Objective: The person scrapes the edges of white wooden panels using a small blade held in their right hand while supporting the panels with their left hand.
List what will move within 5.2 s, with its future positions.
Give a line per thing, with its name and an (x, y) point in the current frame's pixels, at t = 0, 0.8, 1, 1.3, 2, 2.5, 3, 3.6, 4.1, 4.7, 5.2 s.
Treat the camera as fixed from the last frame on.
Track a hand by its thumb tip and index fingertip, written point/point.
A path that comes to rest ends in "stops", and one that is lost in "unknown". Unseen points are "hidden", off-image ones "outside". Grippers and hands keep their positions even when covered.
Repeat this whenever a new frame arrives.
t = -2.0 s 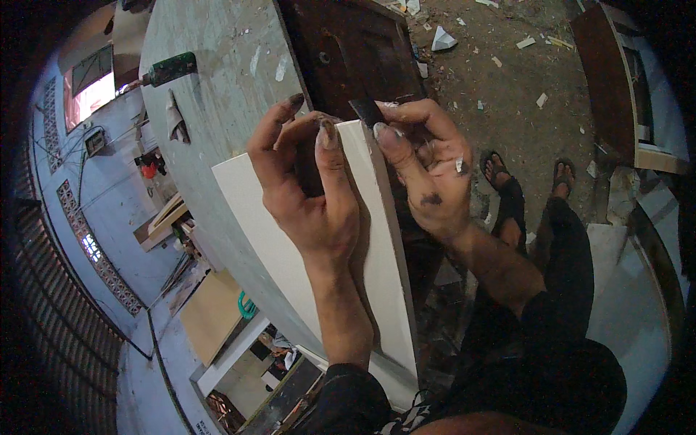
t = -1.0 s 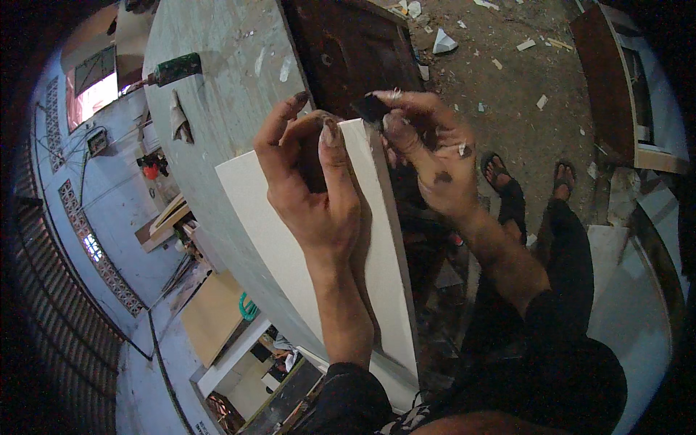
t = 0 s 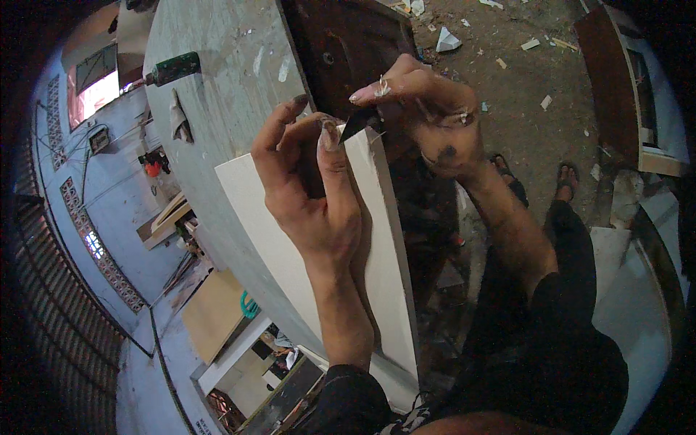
small dark metal blade: (357, 123) (358, 126) (359, 126) (363, 135) (360, 116) (359, 121) (363, 135) (391, 113) (357, 121) (372, 113) (362, 108)
right hand: (377, 116)/(368, 99) (372, 116)/(366, 101) (373, 111)/(363, 102) (376, 118)/(368, 112) (380, 119)/(367, 102) (375, 118)/(365, 104) (375, 120)/(370, 113) (402, 117)/(403, 103) (374, 125)/(371, 112) (388, 118)/(381, 104) (377, 123)/(375, 105)

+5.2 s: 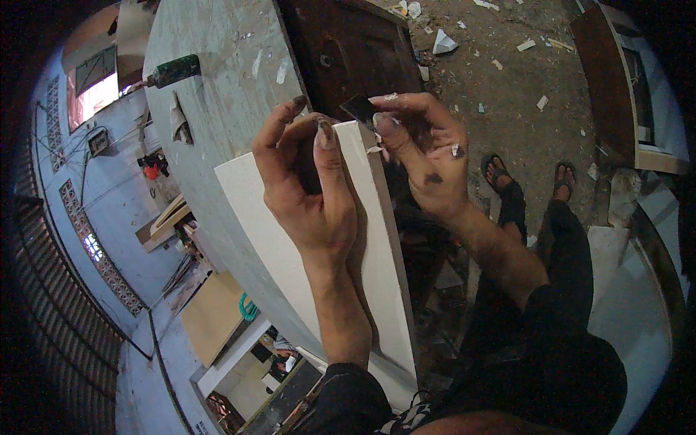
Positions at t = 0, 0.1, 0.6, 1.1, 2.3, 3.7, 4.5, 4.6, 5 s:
small dark metal blade: (361, 110) (367, 112) (373, 120) (370, 120) (370, 119) (354, 125) (362, 142) (363, 143) (378, 200)
right hand: (376, 124)/(374, 106) (383, 126)/(382, 108) (384, 146)/(383, 120) (381, 146)/(376, 115) (383, 145)/(380, 123) (368, 131)/(356, 111) (383, 138)/(368, 128) (384, 139)/(369, 131) (396, 193)/(382, 189)

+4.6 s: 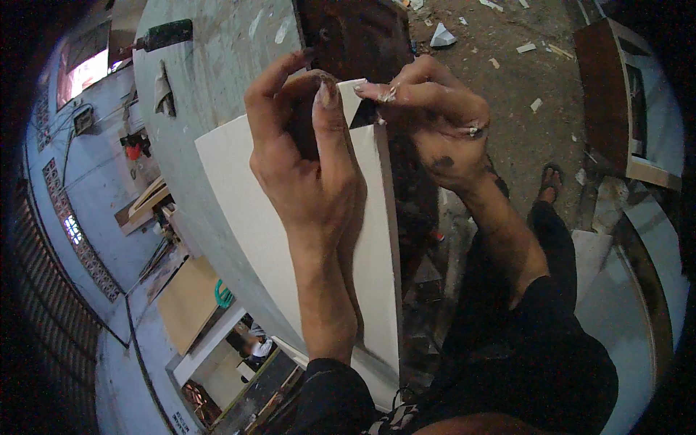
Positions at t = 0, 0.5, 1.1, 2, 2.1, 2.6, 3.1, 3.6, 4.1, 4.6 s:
small dark metal blade: (364, 113) (375, 178) (406, 183) (400, 236) (402, 244) (400, 285) (414, 248) (400, 259) (399, 278) (402, 297)
left hand: (323, 87)/(297, 61) (324, 85)/(297, 57) (327, 94)/(278, 52) (340, 238)/(288, 214) (341, 237)/(290, 212) (330, 223)/(287, 201) (324, 221)/(286, 196) (322, 215)/(287, 193) (327, 212)/(286, 183) (320, 227)/(297, 185)
right hand: (386, 112)/(375, 98) (394, 173)/(381, 165) (418, 186)/(409, 187) (410, 220)/(404, 226) (412, 229)/(407, 236) (422, 276)/(405, 278) (422, 248)/(424, 250) (413, 248)/(410, 258) (413, 267)/(410, 279) (421, 283)/(408, 297)

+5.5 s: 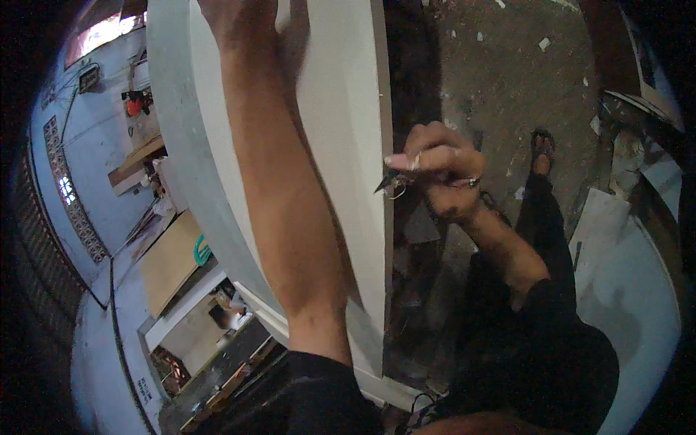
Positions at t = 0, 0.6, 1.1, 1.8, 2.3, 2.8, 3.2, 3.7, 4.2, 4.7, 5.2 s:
small dark metal blade: (387, 179) (392, 37) (383, 72) (391, 93) (393, 129) (383, 89) (386, 129) (387, 164) (391, 202) (395, 231) (395, 259)
left hand: outside (321, 153)/(266, 108) (313, 160)/(264, 117) (312, 153)/(264, 114) (312, 149)/(265, 111) (311, 145)/(266, 107) (313, 138)/(266, 100) (319, 129)/(270, 92) (322, 118)/(275, 84) (343, 121)/(291, 76) (334, 117)/(287, 73)
right hand: (410, 170)/(401, 158) (401, 46)/(392, 25) (402, 73)/(393, 62) (408, 87)/(395, 82) (417, 128)/(409, 113) (401, 93)/(397, 84) (402, 126)/(397, 121) (401, 158)/(392, 156) (414, 193)/(397, 194) (416, 226)/(398, 227) (404, 253)/(399, 253)

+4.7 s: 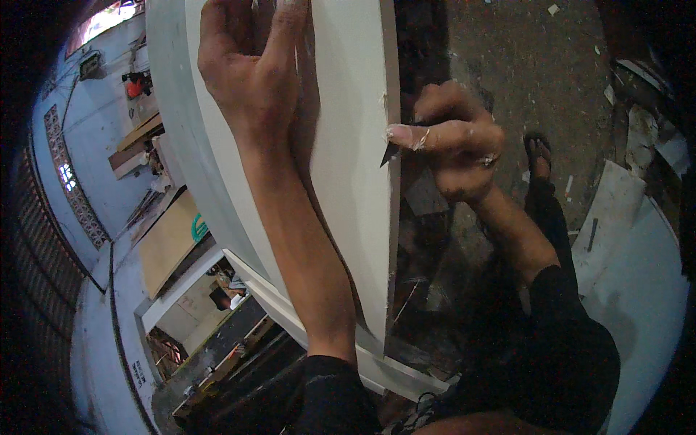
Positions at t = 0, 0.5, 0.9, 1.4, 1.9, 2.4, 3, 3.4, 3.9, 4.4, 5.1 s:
small dark metal blade: (390, 152) (392, 198) (429, 136) (481, 43) outside outside outside outside (522, 20) (530, 31) (526, 42)
left hand: outside outside outside (284, 26)/outside (392, 137)/(291, 94) (350, 139)/(296, 118) (365, 152)/(286, 132) (377, 119)/(296, 98) (385, 106)/(305, 72) (378, 108)/(303, 72) (365, 90)/(297, 56)
right hand: (419, 151)/(394, 139) (404, 192)/(398, 187) (439, 140)/(439, 121) (496, 55)/(490, 41) outside outside outside outside (503, 51)/(513, 48) (513, 58)/(520, 58) (512, 71)/(522, 62)

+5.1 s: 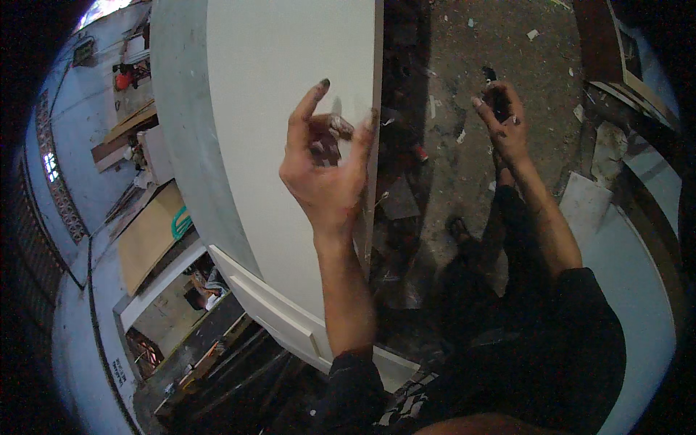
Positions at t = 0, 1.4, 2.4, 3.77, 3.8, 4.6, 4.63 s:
small dark metal blade: (489, 76) (488, 90) (491, 90) (387, 134) (381, 141) (378, 172) (378, 173)
left hand: (365, 120)/(321, 90) (372, 121)/(323, 82) (359, 155)/(334, 126) (294, 173)/(265, 149) (291, 175)/(264, 152) (283, 171)/(267, 152) (283, 171)/(268, 151)
right hand: (475, 100)/(485, 92) (475, 113)/(488, 105) (477, 113)/(489, 104) (394, 141)/(393, 122) (391, 147)/(392, 129) (390, 170)/(381, 167) (390, 171)/(382, 167)

